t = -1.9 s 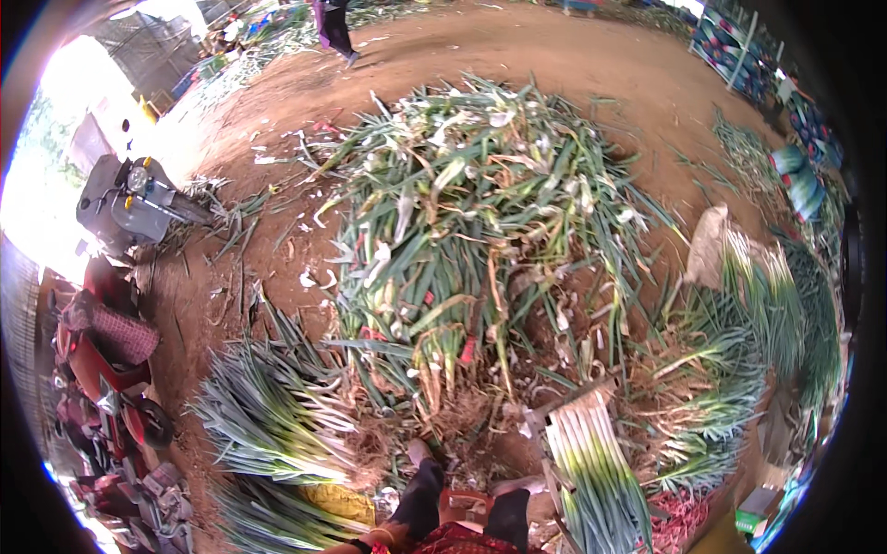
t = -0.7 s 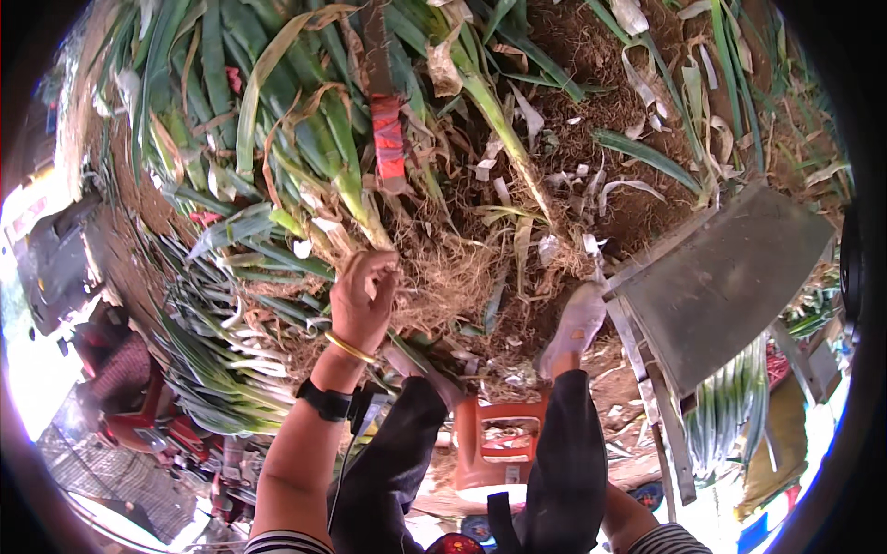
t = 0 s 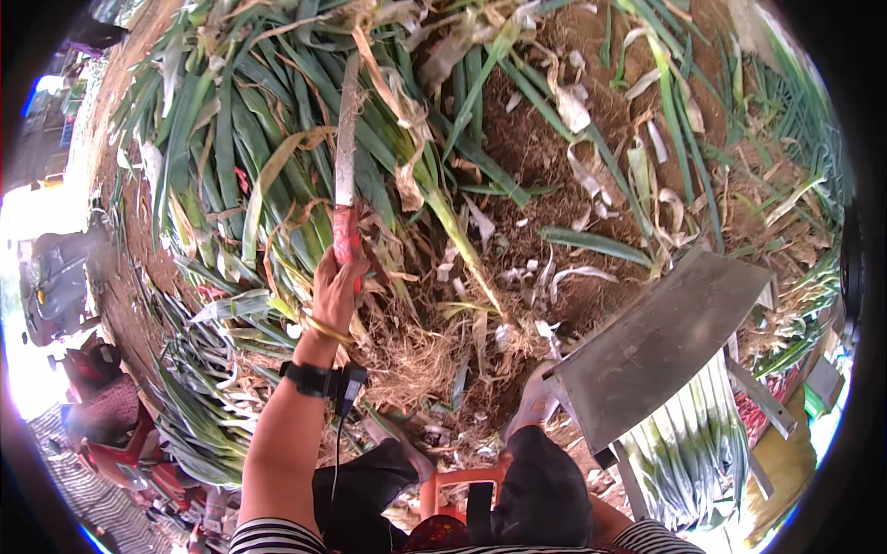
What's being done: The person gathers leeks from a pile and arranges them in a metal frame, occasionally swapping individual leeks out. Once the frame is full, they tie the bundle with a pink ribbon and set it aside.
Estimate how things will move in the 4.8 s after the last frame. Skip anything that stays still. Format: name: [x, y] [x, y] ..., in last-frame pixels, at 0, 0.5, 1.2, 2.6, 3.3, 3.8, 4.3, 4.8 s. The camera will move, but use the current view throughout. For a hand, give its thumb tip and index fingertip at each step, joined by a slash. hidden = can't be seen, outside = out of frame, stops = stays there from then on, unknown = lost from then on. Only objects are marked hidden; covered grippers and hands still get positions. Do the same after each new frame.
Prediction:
knife with red handle: [346, 173] [228, 253] [219, 254] [261, 317] stops
unpeeled leek: [432, 194] [432, 194] [412, 198] [241, 323] [292, 305] stops
left hand: [347, 262]/[347, 256] [269, 339]/[264, 332] [294, 331]/[281, 308] outside [228, 481]/[222, 469] [287, 462]/[284, 467] [279, 438]/[284, 440] [281, 429]/[290, 423]
right hand: [535, 453]/[541, 449] [533, 405]/[541, 401] [466, 323]/[480, 309] outside/[400, 552] [319, 507]/[323, 448] [471, 480]/[469, 468] [454, 512]/[451, 500] [523, 508]/[522, 494]

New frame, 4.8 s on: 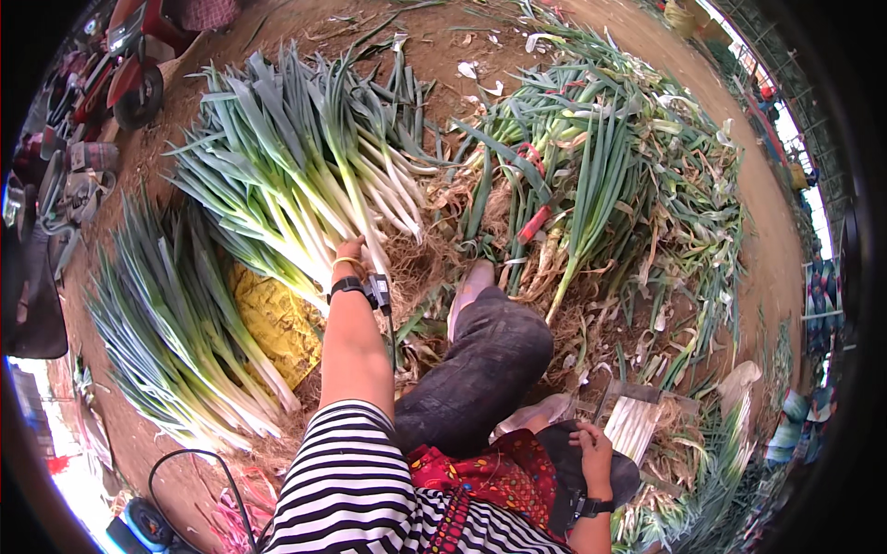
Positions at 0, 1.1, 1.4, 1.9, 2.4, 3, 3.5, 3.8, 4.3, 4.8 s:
peeled leek: hidden [776, 440] [707, 522] [603, 499] [597, 468] [599, 457] [608, 459] [609, 459] [611, 455] [603, 450]
left hand: [364, 234]/[358, 241] [665, 541]/[699, 497] [659, 497]/[679, 479] [634, 413]/[641, 419] [600, 408]/[609, 409] [569, 410]/[607, 406] [592, 413]/[607, 408] [594, 416]/[607, 410] [587, 412]/[615, 399] [577, 409]/[610, 395]

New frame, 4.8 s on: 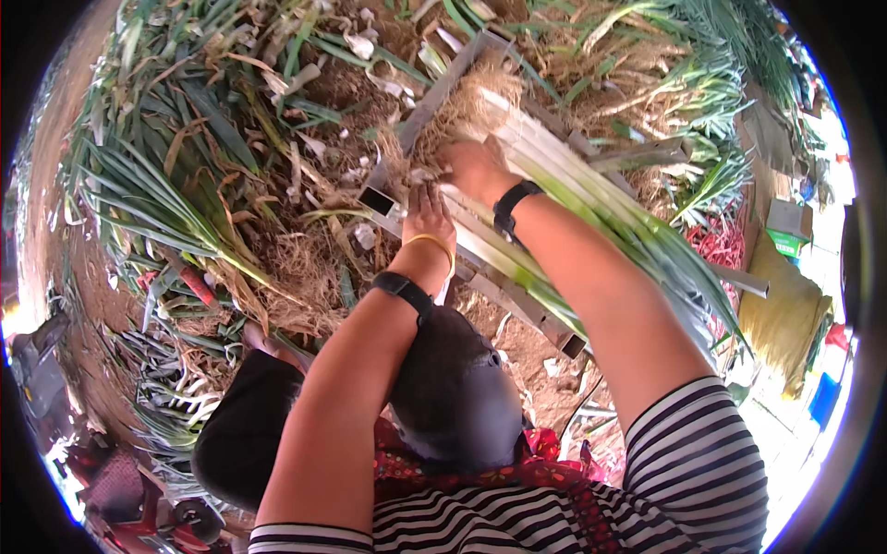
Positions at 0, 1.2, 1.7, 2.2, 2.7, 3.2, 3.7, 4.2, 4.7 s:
peeled leek: [509, 265] [511, 300] [511, 300] [511, 300] [511, 300] [511, 300] [511, 300] hidden hidden
peeled leek: hidden hidden [243, 457] [202, 511] hidden [793, 214] [557, 233] [581, 200] hidden
left hand: [439, 253]/[440, 189] [206, 473]/[199, 475] [270, 434]/[269, 451] [213, 510]/[211, 500] outside [223, 440]/[188, 421] [217, 430]/[196, 415] [266, 429]/[249, 426] [277, 434]/[280, 458]
right hand: [449, 181]/[447, 163] [618, 245]/[617, 236] [640, 219]/[634, 213] [315, 410]/[306, 371] unknown

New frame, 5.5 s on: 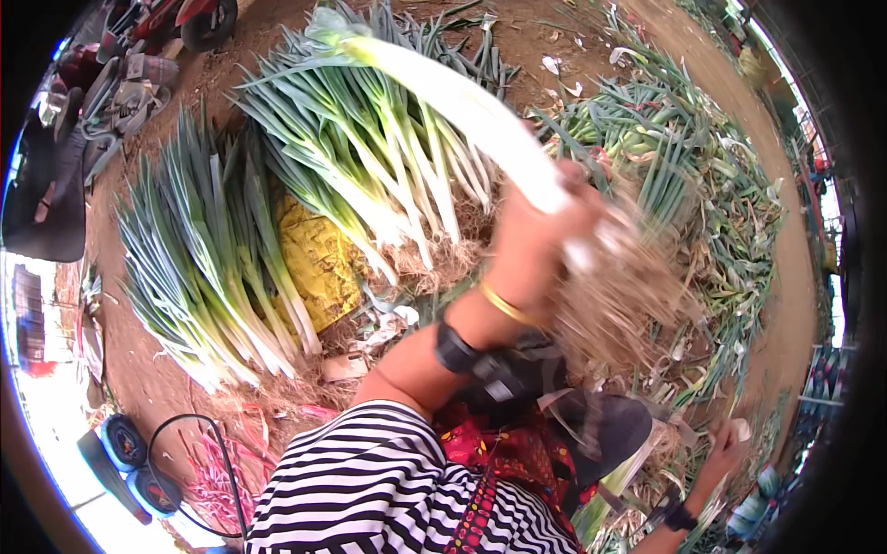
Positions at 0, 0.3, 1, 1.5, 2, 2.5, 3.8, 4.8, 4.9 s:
bunch of peeled leeks: [450, 97] [612, 188] [742, 426] [620, 546] [580, 496] [568, 479] [574, 485] stops
peeled leek: hidden hidden hidden hidden hidden hidden [615, 524] [609, 497] [607, 498]
left hand: [563, 199]/[558, 156] [689, 478]/[709, 381] [610, 552]/[664, 526] [670, 467]/[677, 482] [646, 417]/[648, 424] [603, 458]/[621, 449] [633, 447]/[663, 446] [636, 442]/[645, 430] [639, 442]/[643, 432]
right hand: [722, 435]/[722, 427] [749, 347]/[721, 314] [781, 466]/[791, 409] outside [584, 522]/[591, 522] [575, 509]/[576, 507] [596, 552]/[607, 549] [593, 508]/[602, 509] [592, 508]/[602, 509]

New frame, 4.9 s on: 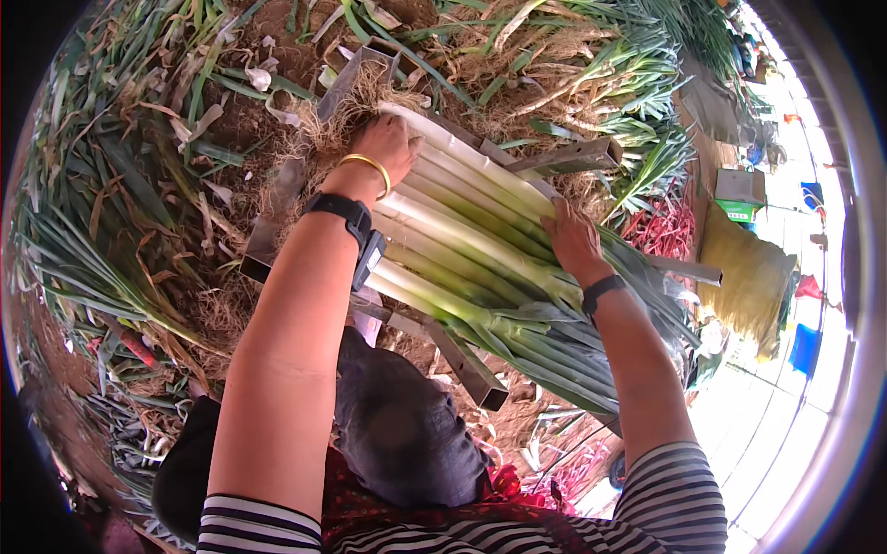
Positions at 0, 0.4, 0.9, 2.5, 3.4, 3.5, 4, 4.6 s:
left hand: [418, 144]/[401, 129] [409, 151]/[395, 127] [403, 230]/[411, 207] [291, 466]/[298, 465] [276, 467]/[277, 466] [279, 464]/[280, 463] [287, 461]/[289, 461] [266, 486]/[268, 478]
right hand: [548, 217]/[556, 191] [540, 216]/[546, 184] [537, 289]/[535, 259] [655, 196]/[649, 168] [662, 284]/[635, 261] [664, 295]/[636, 276] [654, 320]/[620, 290] [618, 343]/[590, 309]

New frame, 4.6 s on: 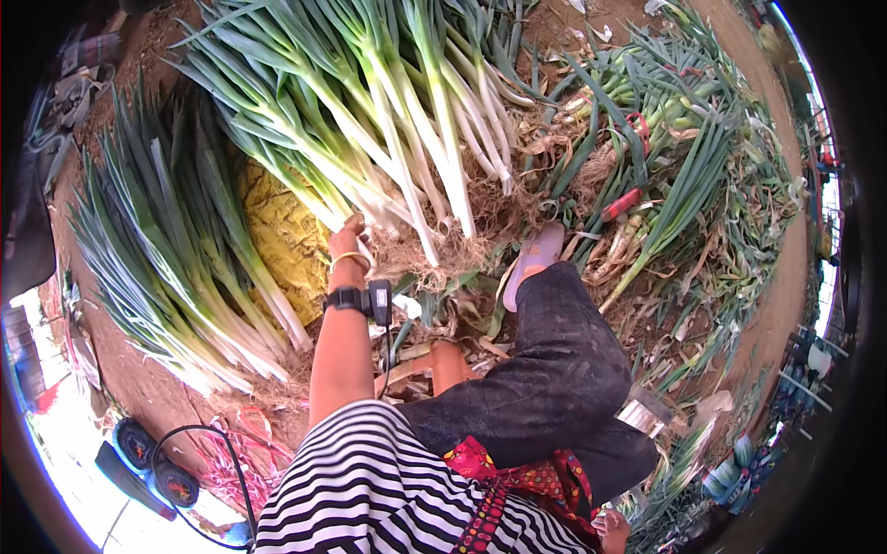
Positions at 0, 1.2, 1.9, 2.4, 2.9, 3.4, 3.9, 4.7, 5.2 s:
bunch of peeled leeks: hidden [373, 124] hidden [724, 528] [606, 530] [604, 489] [595, 468] [599, 465] [589, 466]
left hand: [355, 216]/[359, 216] [414, 192]/[395, 179] [720, 551]/[742, 524] [613, 520]/[657, 514] [660, 462]/[655, 475] [649, 420]/[648, 425] [610, 431]/[617, 428] [618, 415]/[625, 412] [620, 411]/[628, 407]
right hand: [602, 526]/[608, 512] [573, 508]/[577, 501] [670, 474]/[674, 460] outside/[749, 518] outside/[593, 540] [582, 504]/[603, 507] [573, 493]/[580, 494] [585, 495]/[582, 489] [574, 488]/[576, 481]

